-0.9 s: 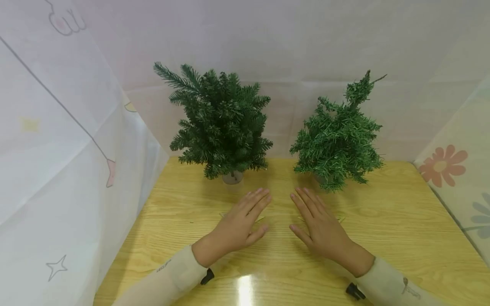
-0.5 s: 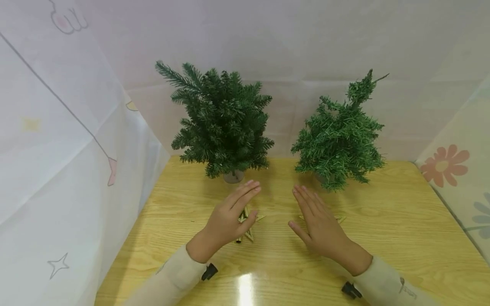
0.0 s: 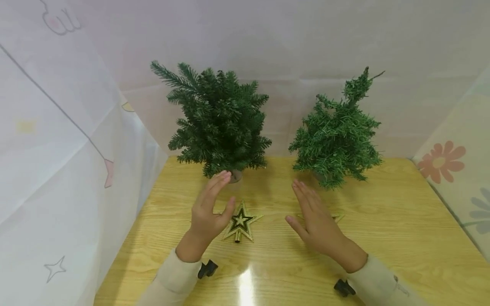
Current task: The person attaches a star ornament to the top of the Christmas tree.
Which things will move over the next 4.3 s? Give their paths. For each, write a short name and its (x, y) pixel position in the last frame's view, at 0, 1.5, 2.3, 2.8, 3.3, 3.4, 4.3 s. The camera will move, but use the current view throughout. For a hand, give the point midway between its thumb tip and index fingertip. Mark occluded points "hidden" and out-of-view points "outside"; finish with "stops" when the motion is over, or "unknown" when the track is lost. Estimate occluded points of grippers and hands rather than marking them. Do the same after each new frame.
left hand: (225, 188) (212, 162) stops
right hand: (284, 202) (276, 178) (251, 201) (245, 215) (244, 219) (244, 220) (245, 224)

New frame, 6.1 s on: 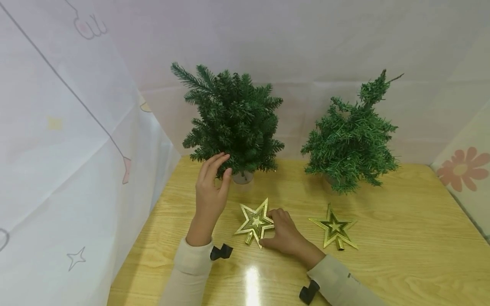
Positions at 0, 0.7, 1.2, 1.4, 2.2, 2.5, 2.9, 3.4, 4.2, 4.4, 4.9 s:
gold star tree topper: (256, 222) (257, 219) (256, 220) (256, 220) (255, 218) (255, 218) (255, 218) (255, 214) (260, 206) (262, 204) (266, 200)
right hand: (256, 228) (257, 224) (256, 223) (256, 222) (256, 220) (257, 219) (257, 218) (257, 216) (263, 209) (265, 207) (269, 203)

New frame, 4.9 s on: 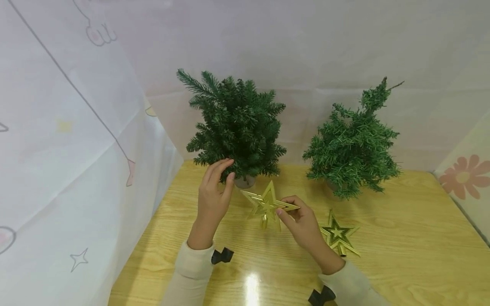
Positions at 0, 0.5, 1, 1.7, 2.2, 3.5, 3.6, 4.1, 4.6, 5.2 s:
gold star tree topper: (268, 203) (271, 200) (274, 198) (278, 196) (278, 196) (280, 187) (280, 186) (277, 177) (278, 169) (276, 161)
right hand: (271, 207) (274, 204) (278, 201) (282, 200) (283, 200) (286, 191) (286, 190) (284, 182) (285, 175) (283, 166)

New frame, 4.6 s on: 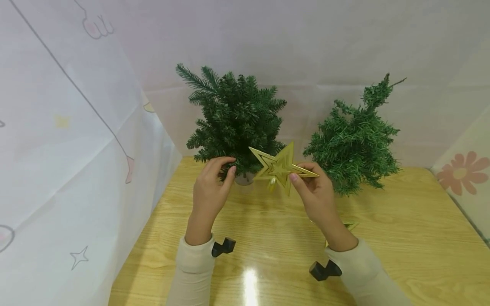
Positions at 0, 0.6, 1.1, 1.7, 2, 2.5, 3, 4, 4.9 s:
gold star tree topper: (280, 167) (278, 158) (277, 153) (275, 148) (274, 146) (271, 144) (268, 139) (267, 131) (266, 125)
right hand: (287, 172) (286, 163) (285, 158) (283, 152) (283, 151) (280, 150) (278, 143) (277, 136) (277, 129)

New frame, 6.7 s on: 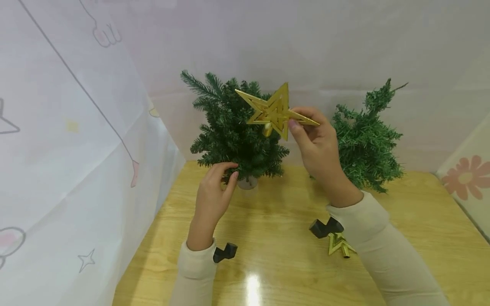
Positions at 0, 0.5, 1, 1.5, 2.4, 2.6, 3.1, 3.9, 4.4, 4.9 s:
gold star tree topper: (273, 113) (273, 114) (271, 112) (267, 109) (259, 106) (258, 109) (257, 106) (253, 95) (250, 92) (251, 87)
right hand: (284, 118) (282, 118) (281, 116) (277, 115) (270, 112) (268, 114) (267, 112) (263, 101) (260, 95) (260, 92)

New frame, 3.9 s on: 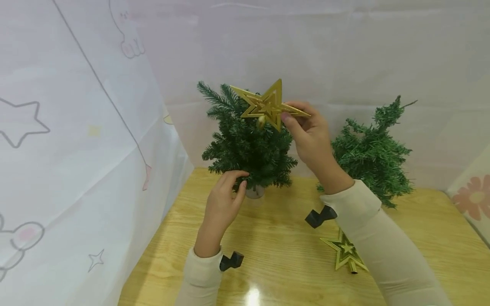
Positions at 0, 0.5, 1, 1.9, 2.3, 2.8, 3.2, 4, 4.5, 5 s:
right hand: (276, 111) (273, 106) (274, 103) (271, 104) (270, 103) stops

